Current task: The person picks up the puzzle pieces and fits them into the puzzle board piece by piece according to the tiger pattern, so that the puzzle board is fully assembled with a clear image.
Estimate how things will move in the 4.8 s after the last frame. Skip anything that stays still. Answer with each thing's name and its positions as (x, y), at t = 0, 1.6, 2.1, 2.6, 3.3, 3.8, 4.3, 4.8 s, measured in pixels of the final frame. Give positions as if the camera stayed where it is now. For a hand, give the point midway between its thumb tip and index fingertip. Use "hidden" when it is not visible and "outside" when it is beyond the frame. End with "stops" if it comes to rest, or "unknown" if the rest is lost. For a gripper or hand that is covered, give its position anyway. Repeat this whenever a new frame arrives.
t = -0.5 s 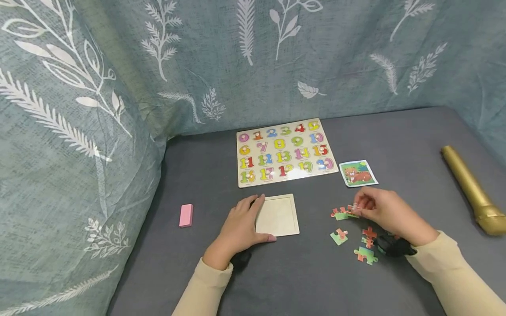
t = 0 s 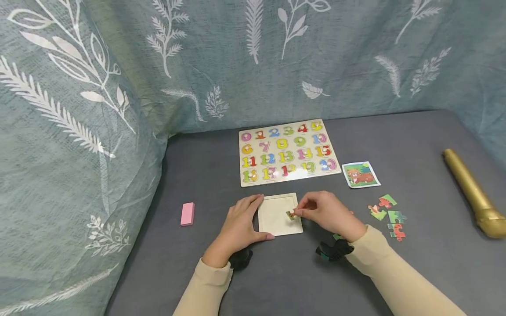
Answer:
tiger face puzzle piece: (292, 215) (269, 215) stops
orange and green edge puzzle piece: hidden (342, 214) (315, 212) (280, 224) (277, 223) (280, 225) stops
green corner puzzle piece with tiger paw: (377, 212) (377, 212) (377, 212) (377, 212) (377, 212) (377, 213) (369, 214) (325, 207)
left hand: (259, 213) (257, 214) (256, 215) (256, 214) (256, 214) (255, 214) (266, 229) (265, 230)
right hand: (286, 210) (328, 216) (306, 211) (271, 222) (268, 224) (356, 214) (357, 215) (314, 204)

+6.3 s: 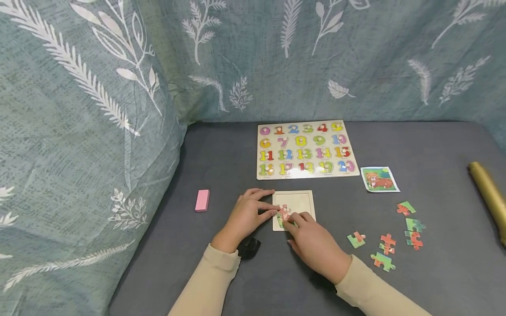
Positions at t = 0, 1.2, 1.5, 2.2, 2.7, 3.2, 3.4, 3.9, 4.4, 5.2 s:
orange and green edge puzzle piece: hidden hidden hidden hidden hidden (304, 214) (301, 216) (292, 218) stops
green corner puzzle piece with tiger ear: (357, 240) (357, 240) (357, 240) (357, 240) (357, 240) (357, 240) (357, 240) (357, 240) (341, 226) (318, 205)
right hand: (274, 230) (272, 227) (272, 228) (279, 225) (284, 223) (288, 214) (286, 215) (281, 222) unknown

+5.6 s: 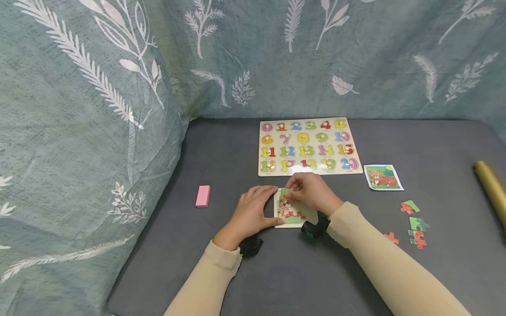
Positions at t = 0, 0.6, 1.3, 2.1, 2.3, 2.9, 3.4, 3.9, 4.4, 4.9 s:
green puzzle piece with orange patch: (386, 260) (386, 260) (386, 260) (388, 264) (387, 264) (321, 204) (302, 198) (305, 196) (296, 189) (293, 196)
left hand: (269, 203) (269, 203) (272, 206) (276, 210) (277, 212) (276, 210) stops

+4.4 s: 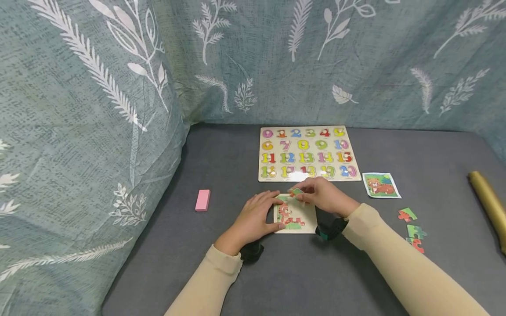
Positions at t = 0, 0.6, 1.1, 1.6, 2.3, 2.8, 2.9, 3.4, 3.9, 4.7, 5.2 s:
orange tiger body puzzle piece: hidden hidden hidden (390, 250) (345, 219) (318, 201) (311, 199) (296, 204) (295, 211) stops
right hand: (283, 195) (282, 200) (285, 204) (369, 254) unknown

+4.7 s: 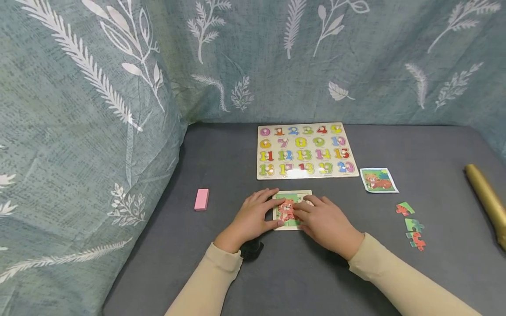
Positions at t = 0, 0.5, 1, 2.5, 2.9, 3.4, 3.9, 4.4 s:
half orange, half green corner puzzle piece: (405, 209) (405, 209) (405, 210) (305, 195) (305, 205) (303, 207) (306, 215) (305, 218)
right hand: (286, 218) (285, 219) (385, 210) (294, 195) (291, 200) (290, 206) (297, 214) (292, 219)

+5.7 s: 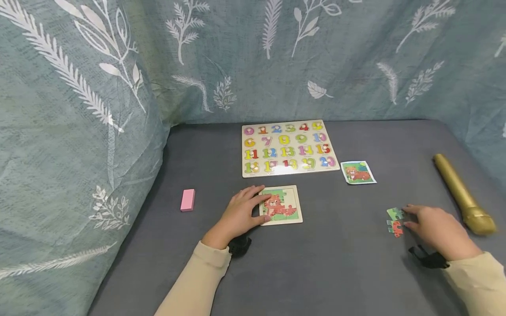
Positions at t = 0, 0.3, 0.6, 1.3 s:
green and blue corner puzzle piece: (395, 213) (391, 215) (389, 213) (295, 190)

